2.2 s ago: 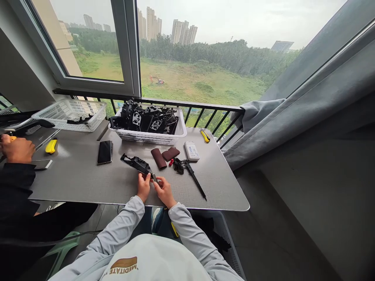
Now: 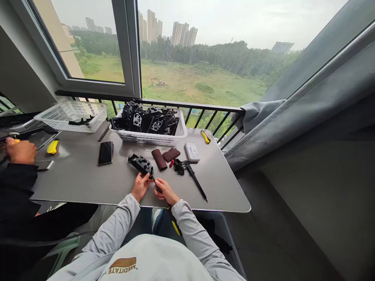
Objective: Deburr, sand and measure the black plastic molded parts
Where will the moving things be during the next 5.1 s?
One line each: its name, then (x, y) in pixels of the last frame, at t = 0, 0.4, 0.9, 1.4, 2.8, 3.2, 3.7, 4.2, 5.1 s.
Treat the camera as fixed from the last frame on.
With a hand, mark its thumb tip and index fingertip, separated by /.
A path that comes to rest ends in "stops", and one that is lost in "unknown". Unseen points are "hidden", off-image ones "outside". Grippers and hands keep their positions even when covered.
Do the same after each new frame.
black plastic molded part: (141, 165) (141, 165) (144, 165) (147, 173) (141, 171) stops
metal file with yellow and black handle: (166, 203) (166, 204) (163, 203) (166, 202) (171, 180) stops
reddish-brown sandpaper sheet: (171, 155) (171, 155) (171, 155) (171, 155) (171, 155) (169, 153) (170, 151) (166, 151) (149, 178)
left hand: (150, 173)/(147, 172) (153, 174)/(148, 173) (153, 177)/(150, 174) (148, 179)/(149, 174) (139, 168)/(142, 165) (140, 167)/(144, 164) (140, 167)/(144, 164) (140, 167)/(143, 166) (144, 168)/(142, 165)
right hand: (155, 180)/(152, 182) (157, 181)/(152, 177) (159, 176)/(156, 178) (157, 180)/(159, 178) (165, 163)/(163, 158) (165, 158)/(164, 152) (171, 153)/(167, 149) (169, 146)/(169, 141) (151, 174)/(153, 167)

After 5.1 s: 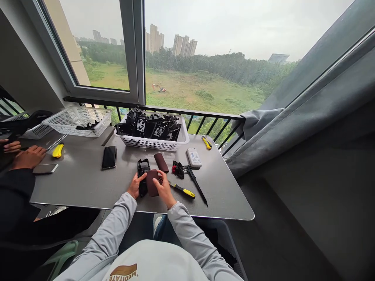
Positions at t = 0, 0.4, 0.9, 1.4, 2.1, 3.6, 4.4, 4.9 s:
black plastic molded part: (143, 176) (145, 176) (149, 181) (157, 158) (162, 151) (161, 152) (162, 149) (163, 148)
reddish-brown sandpaper sheet: (154, 183) (153, 184) (166, 168) (177, 141) (174, 128) (172, 129) stops
left hand: (147, 173)/(145, 170) (147, 173)/(145, 172) (148, 165)/(147, 169) (159, 147)/(159, 144) (163, 137)/(164, 139) (163, 136)/(162, 143) (162, 133)/(160, 141) (164, 140)/(162, 145)
right hand: (153, 179)/(156, 172) (150, 181)/(151, 182) (167, 164)/(165, 163) (177, 142)/(176, 141) (175, 138)/(171, 140) (171, 142)/(170, 146) (172, 146)/(168, 150) (169, 149)/(167, 153)

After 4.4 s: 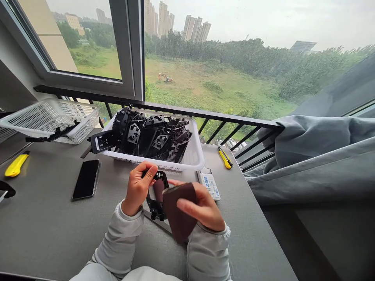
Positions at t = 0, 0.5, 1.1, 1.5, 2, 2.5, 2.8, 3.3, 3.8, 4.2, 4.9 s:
black plastic molded part: (157, 197) (159, 188) (159, 189) (163, 193) (159, 193) (159, 191) (161, 191) (163, 186) (161, 185) (158, 185) (159, 179)
reddish-brown sandpaper sheet: (180, 212) (175, 217) (187, 200) (187, 194) (181, 202) (184, 199) (184, 199) (188, 196) (185, 202) (181, 209) (178, 195)
left hand: (158, 166)/(156, 174) (162, 173)/(158, 181) (160, 183)/(165, 176) (166, 176)/(162, 176) (168, 172)/(166, 177) (167, 171)/(165, 176) (167, 173)/(164, 175) (162, 169)/(164, 172) (162, 176)/(164, 176) (165, 181)/(163, 180) (162, 164)/(162, 171)
right hand: (175, 200)/(168, 199) (170, 206)/(166, 210) (184, 185)/(178, 181) (186, 179)/(181, 177) (175, 190)/(168, 192) (177, 187)/(171, 189) (178, 185)/(174, 186) (183, 180)/(179, 180) (179, 189)/(173, 186) (175, 196)/(170, 194) (173, 180)/(169, 182)

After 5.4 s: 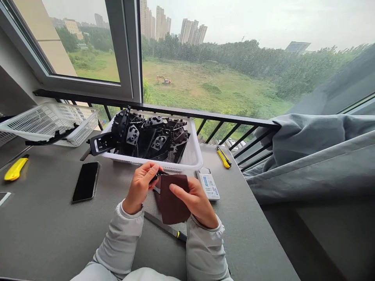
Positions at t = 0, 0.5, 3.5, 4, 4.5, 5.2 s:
black plastic molded part: (156, 179) (157, 178) (167, 235) (157, 227) (153, 188) (156, 194)
reddish-brown sandpaper sheet: (175, 199) (172, 192) (189, 257) (178, 223) (145, 224) (146, 225)
left hand: (160, 164)/(161, 172) (159, 166)/(161, 172) (183, 210)/(182, 178) (151, 200)/(146, 201) (139, 188)/(137, 191) (142, 201)/(145, 200)
right hand: (170, 185)/(165, 188) (172, 178)/(165, 178) (192, 233)/(184, 221) (186, 209)/(184, 203) (145, 209)/(144, 204) (147, 211)/(147, 208)

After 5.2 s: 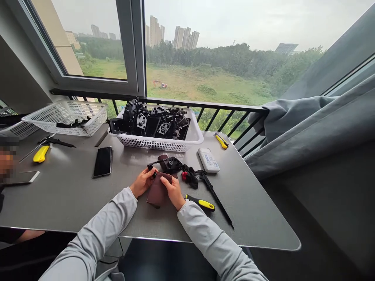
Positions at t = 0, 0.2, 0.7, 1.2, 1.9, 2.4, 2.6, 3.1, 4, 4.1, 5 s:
black plastic molded part: (166, 165) (166, 164) (160, 160) (159, 163) (158, 162) (158, 163) (159, 163) (158, 163) (151, 158) (155, 161) (165, 167)
reddish-brown sandpaper sheet: (159, 190) (161, 189) (163, 185) (167, 186) (165, 184) (164, 189) (163, 191) (163, 193) (162, 186) (162, 187) (160, 189)
left hand: (156, 169)/(156, 172) (156, 169)/(156, 171) (157, 170)/(157, 169) (158, 170)/(159, 170) (156, 170)/(156, 169) (150, 165)/(157, 171) (155, 171)/(161, 175) (161, 175)/(162, 177) (144, 160)/(139, 164) (144, 160)/(141, 163) (158, 170)/(152, 167)
right hand: (160, 177)/(159, 178) (161, 176)/(160, 175) (165, 173)/(163, 172) (166, 173)/(165, 173) (166, 173)/(165, 172) (165, 177)/(165, 180) (161, 182)/(162, 185) (163, 182)/(164, 186) (164, 176)/(165, 181) (163, 177)/(163, 180) (162, 178)/(159, 181)

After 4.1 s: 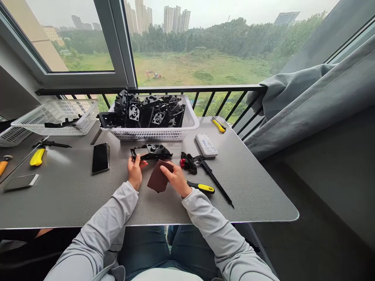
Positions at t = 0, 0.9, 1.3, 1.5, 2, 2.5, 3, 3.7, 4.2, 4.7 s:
black plastic molded part: (152, 152) (162, 157) (162, 157) (160, 157) (157, 157) (153, 155) (144, 159) (140, 157) (135, 158) (136, 159)
reddish-brown sandpaper sheet: (160, 176) (159, 179) (161, 179) (161, 178) (173, 171) (171, 173) (168, 179) (166, 180) (161, 180) (162, 180)
left hand: (139, 152)/(137, 156) (155, 161)/(149, 158) (155, 160)/(149, 159) (154, 160)/(147, 158) (149, 161)/(147, 156) (146, 156)/(146, 155) (157, 165)/(156, 165) (159, 165)/(160, 164) (156, 163)/(158, 167) (156, 163)/(158, 166)
right hand: (160, 166)/(161, 170) (159, 168)/(157, 171) (160, 167)/(160, 172) (161, 166)/(162, 170) (178, 159)/(179, 162) (178, 160)/(178, 163) (169, 166)/(171, 170) (166, 166)/(166, 168) (159, 170)/(161, 174) (162, 167)/(164, 172)

